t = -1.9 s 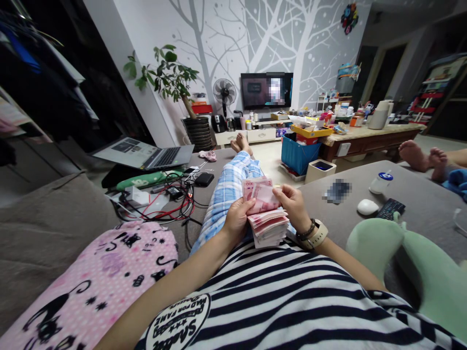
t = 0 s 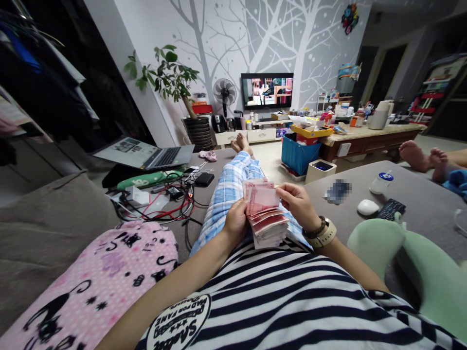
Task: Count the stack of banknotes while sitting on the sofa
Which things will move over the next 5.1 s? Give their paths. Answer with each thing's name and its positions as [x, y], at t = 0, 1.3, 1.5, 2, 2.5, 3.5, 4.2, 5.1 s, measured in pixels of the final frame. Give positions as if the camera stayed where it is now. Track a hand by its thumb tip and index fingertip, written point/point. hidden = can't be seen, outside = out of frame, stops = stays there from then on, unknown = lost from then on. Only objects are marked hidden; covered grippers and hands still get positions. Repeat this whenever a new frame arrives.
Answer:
right hand: [275, 189]/[278, 200] [275, 189]/[281, 201] [276, 189]/[280, 201] [274, 193]/[277, 198] [274, 194]/[278, 202] [276, 189]/[283, 197] [275, 192]/[279, 204] [274, 201]/[277, 209]

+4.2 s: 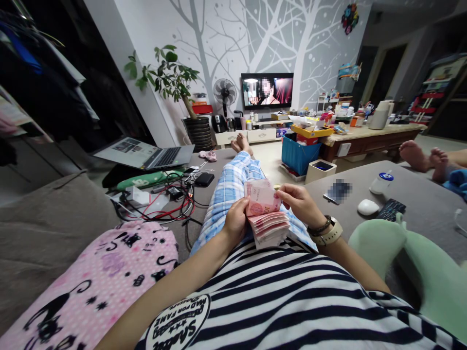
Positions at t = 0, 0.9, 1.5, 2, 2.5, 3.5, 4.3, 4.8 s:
left hand: [254, 196]/[258, 199] [257, 198]/[262, 199] [256, 199]/[261, 201] [259, 201]/[262, 198] [262, 202]/[264, 197] [255, 198]/[260, 201] stops
right hand: [275, 192]/[280, 204] [275, 200]/[277, 209] [274, 206]/[276, 213] [274, 198]/[282, 210] [273, 192]/[282, 204] [276, 190]/[278, 201] [276, 200]/[280, 209] [272, 204]/[279, 209]

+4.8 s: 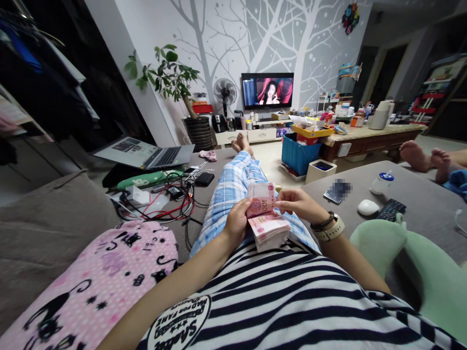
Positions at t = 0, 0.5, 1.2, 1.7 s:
left hand: [255, 198]/[261, 199] [261, 198]/[266, 198] [257, 195]/[263, 198] [248, 189]/[265, 196]
right hand: [272, 204]/[280, 209] [273, 190]/[278, 202] [275, 188]/[281, 201] [276, 195]/[277, 209]

